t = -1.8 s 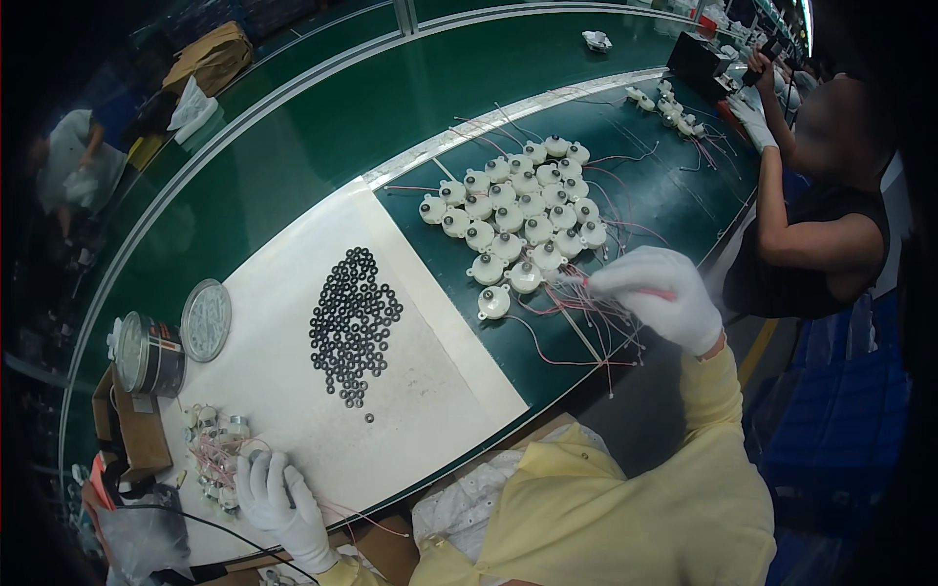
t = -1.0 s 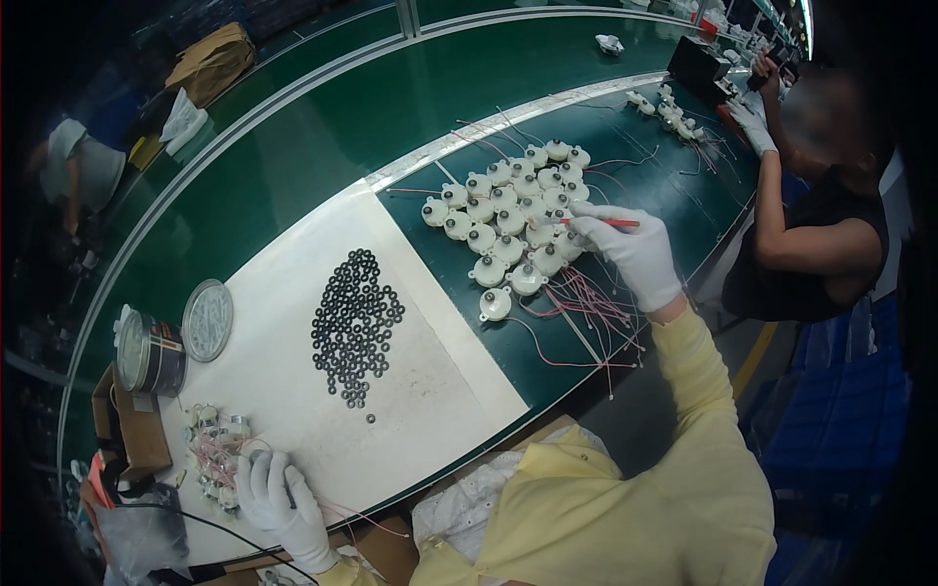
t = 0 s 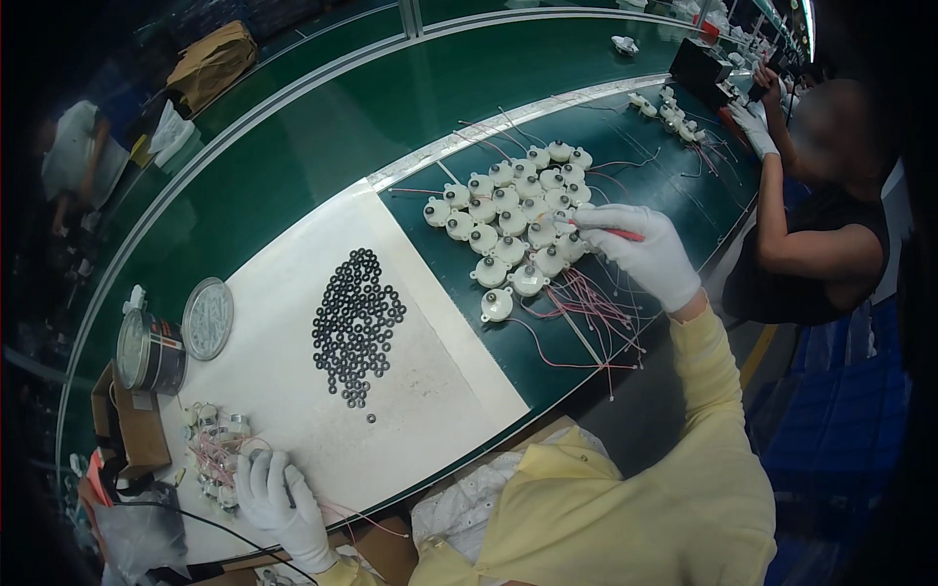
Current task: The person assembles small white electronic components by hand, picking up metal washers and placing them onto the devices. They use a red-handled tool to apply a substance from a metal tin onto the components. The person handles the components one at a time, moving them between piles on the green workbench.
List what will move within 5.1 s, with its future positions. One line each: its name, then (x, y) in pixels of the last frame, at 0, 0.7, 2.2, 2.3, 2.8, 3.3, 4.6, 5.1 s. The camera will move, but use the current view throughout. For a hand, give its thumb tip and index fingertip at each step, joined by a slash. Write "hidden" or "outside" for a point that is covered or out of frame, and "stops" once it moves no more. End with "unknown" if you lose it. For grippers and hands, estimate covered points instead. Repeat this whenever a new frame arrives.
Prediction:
red-handled brush: (601, 227) (600, 226) (637, 237) (649, 230) (635, 238) (621, 243) (618, 175) (611, 183)
right hand: (590, 239)/(576, 220) (591, 240)/(573, 222) (626, 241)/(613, 223) (642, 238)/(632, 217) (632, 248)/(626, 227) (622, 253)/(613, 235) (617, 169)/(603, 185) (609, 174)/(603, 192)

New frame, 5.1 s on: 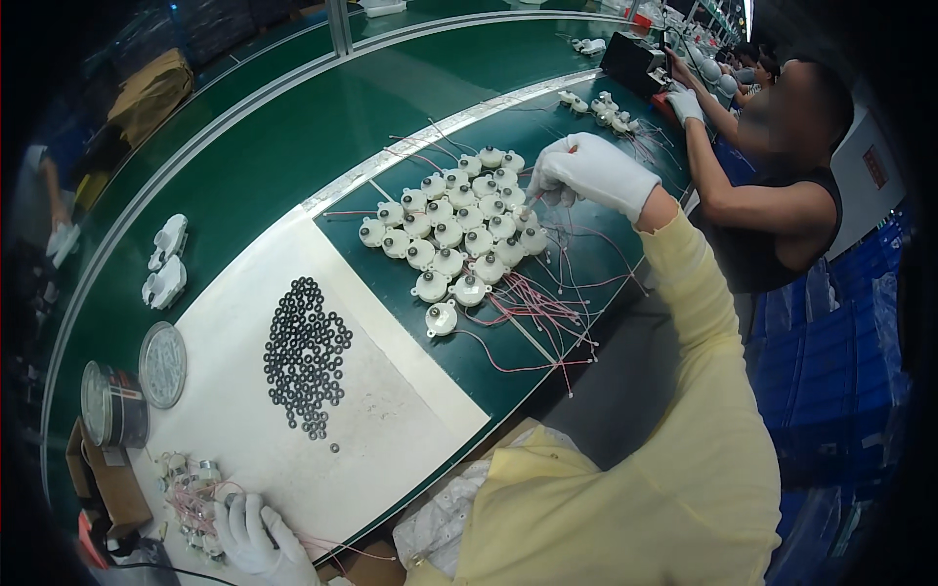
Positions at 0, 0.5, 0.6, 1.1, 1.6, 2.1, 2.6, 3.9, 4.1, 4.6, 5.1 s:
red-handled brush: (545, 183) (565, 196) (564, 195) (578, 210) (575, 217) (575, 220) (583, 220) (588, 229) (563, 229) (564, 235) (568, 235)
right hand: (543, 175)/(538, 193) (573, 194)/(553, 205) (569, 195)/(549, 206) (586, 207)/(562, 212) (587, 220)/(564, 221) (589, 220)/(564, 220) (597, 227)/(573, 223) (608, 234)/(584, 232) (586, 235)/(558, 232) (583, 237)/(557, 235) (591, 240)/(563, 237)

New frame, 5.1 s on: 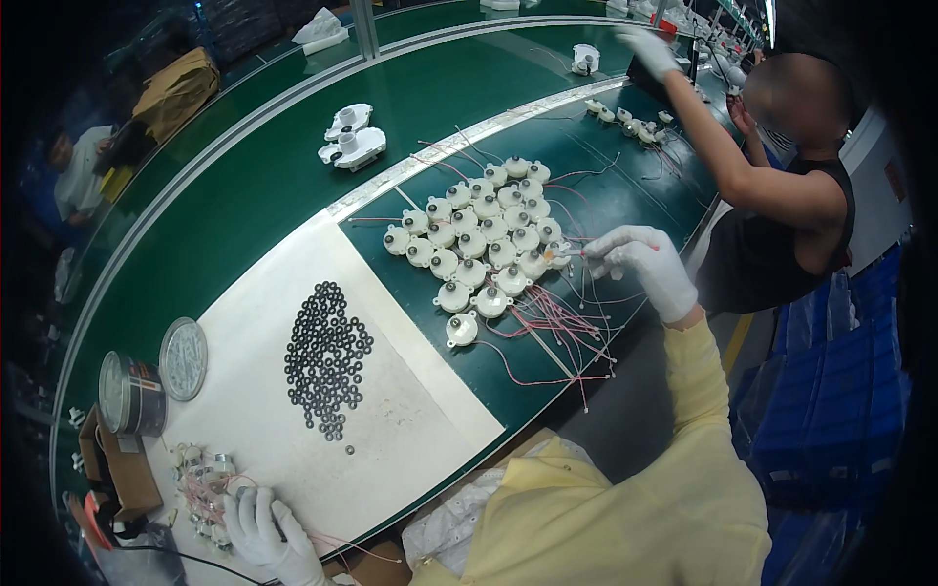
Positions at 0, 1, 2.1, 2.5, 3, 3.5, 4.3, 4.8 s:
red-handled brush: (594, 251) (568, 265) (516, 313) (533, 313) (526, 309) (434, 447) (148, 359) (167, 380)
left hand: (270, 508)/(257, 495) (267, 503)/(246, 482) (261, 509)/(244, 492) (262, 508)/(245, 491) (262, 508)/(241, 491) (375, 569)/(367, 525) (147, 371)/(143, 376) (164, 394)/(159, 385)
right hand: (615, 256)/(589, 252) (583, 271)/(559, 271) (530, 324)/(501, 322) (546, 320)/(518, 318) (539, 319)/(513, 316) (488, 507)/(446, 474) (420, 511)/(389, 436) (417, 513)/(382, 446)

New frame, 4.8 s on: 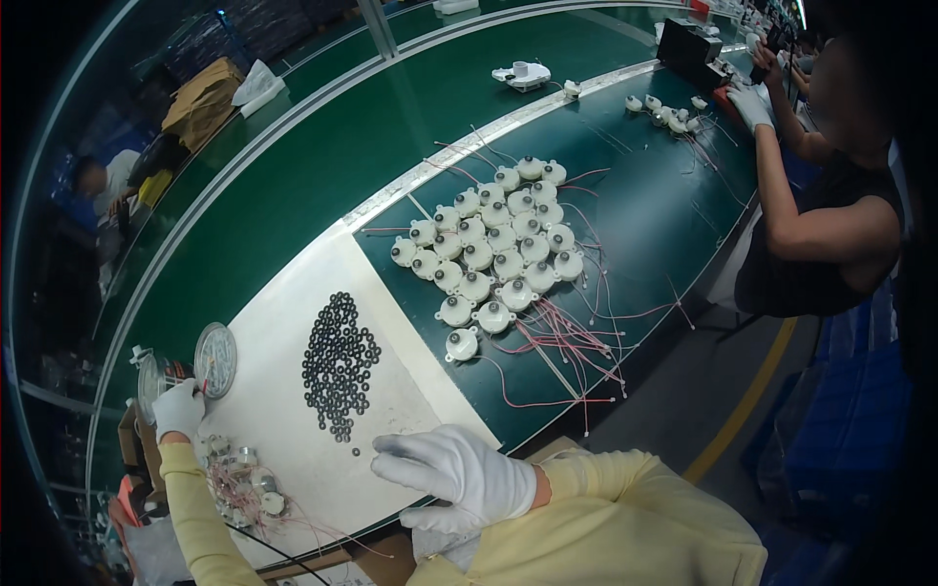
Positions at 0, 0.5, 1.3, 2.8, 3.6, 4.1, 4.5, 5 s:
batch of white wired components: (495, 243) (495, 243) (496, 243) (647, 137) stops
left hand: (198, 393)/(194, 384) (267, 360)/(258, 279) (421, 296)/(387, 222) (537, 79)/(520, 72) (497, 88)/(495, 88) (394, 427)/(343, 383) (422, 393)/(370, 350) (336, 495)/(283, 476)
right hand: (406, 519)/(374, 456) (430, 501)/(395, 455) (411, 434)/(403, 369) (589, 270)/(593, 245) (604, 250)/(604, 233) (558, 257)/(544, 208) (335, 266)/(329, 241) (274, 432)/(244, 440)

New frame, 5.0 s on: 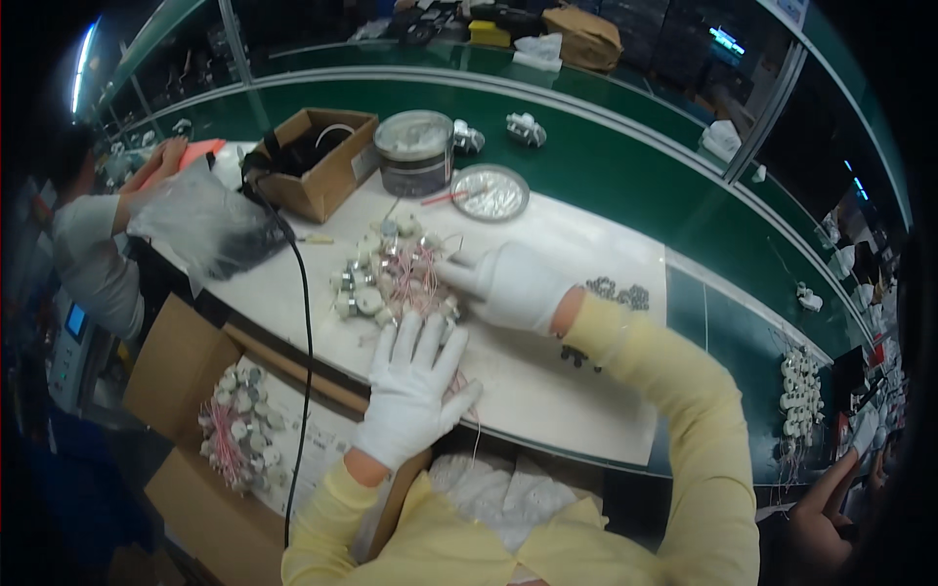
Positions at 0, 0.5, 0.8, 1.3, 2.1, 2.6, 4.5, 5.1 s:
white round wired component: hidden (521, 172) (774, 267) (693, 398) (659, 351) (650, 348) (647, 376) (658, 383)
left hand: (470, 388)/(454, 327) (464, 366)/(459, 312) (427, 344)/(429, 297) (471, 335)/(478, 301) (462, 326)/(474, 296) (466, 332)/(478, 296) (465, 333)/(477, 297) (462, 331)/(479, 288)
right hand: (478, 291)/(446, 264) (528, 179)/(507, 129) (802, 256)/(715, 216) (679, 401)/(691, 380) (659, 359)/(653, 340) (645, 358)/(646, 338) (653, 393)/(654, 373) (679, 437)/(665, 415)

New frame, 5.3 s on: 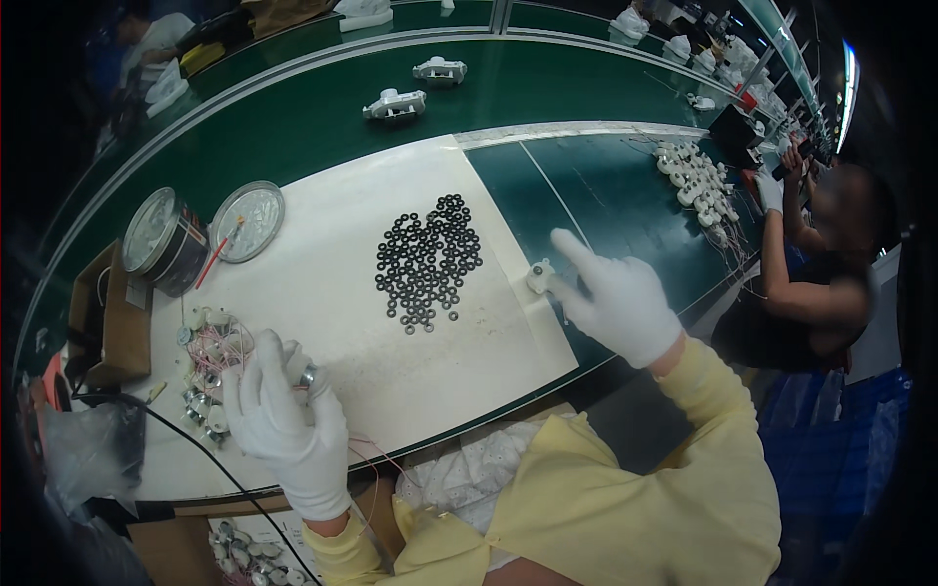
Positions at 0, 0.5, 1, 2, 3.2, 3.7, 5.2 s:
white round wired component: (541, 277) (537, 209) (537, 209) (537, 209) (537, 209) (537, 209) hidden
white round wired component: (302, 375) (268, 407) (487, 421) (546, 272) (521, 269) (501, 253) (499, 268)
white round wired component: hidden (302, 412) (302, 412) (354, 397) stops
left hand: (306, 376)/(269, 329) (274, 414)/(193, 378) (467, 441)/(419, 376) (355, 397)/(336, 366) (363, 406)/(333, 367) (365, 405)/(335, 367) (358, 402)/(335, 367)
right hand: (567, 286)/(560, 267) (582, 221)/(586, 187) (465, 439)/(451, 363) (562, 289)/(542, 253) (515, 272)/(509, 263) (513, 265)/(493, 251) (518, 266)/(506, 264)

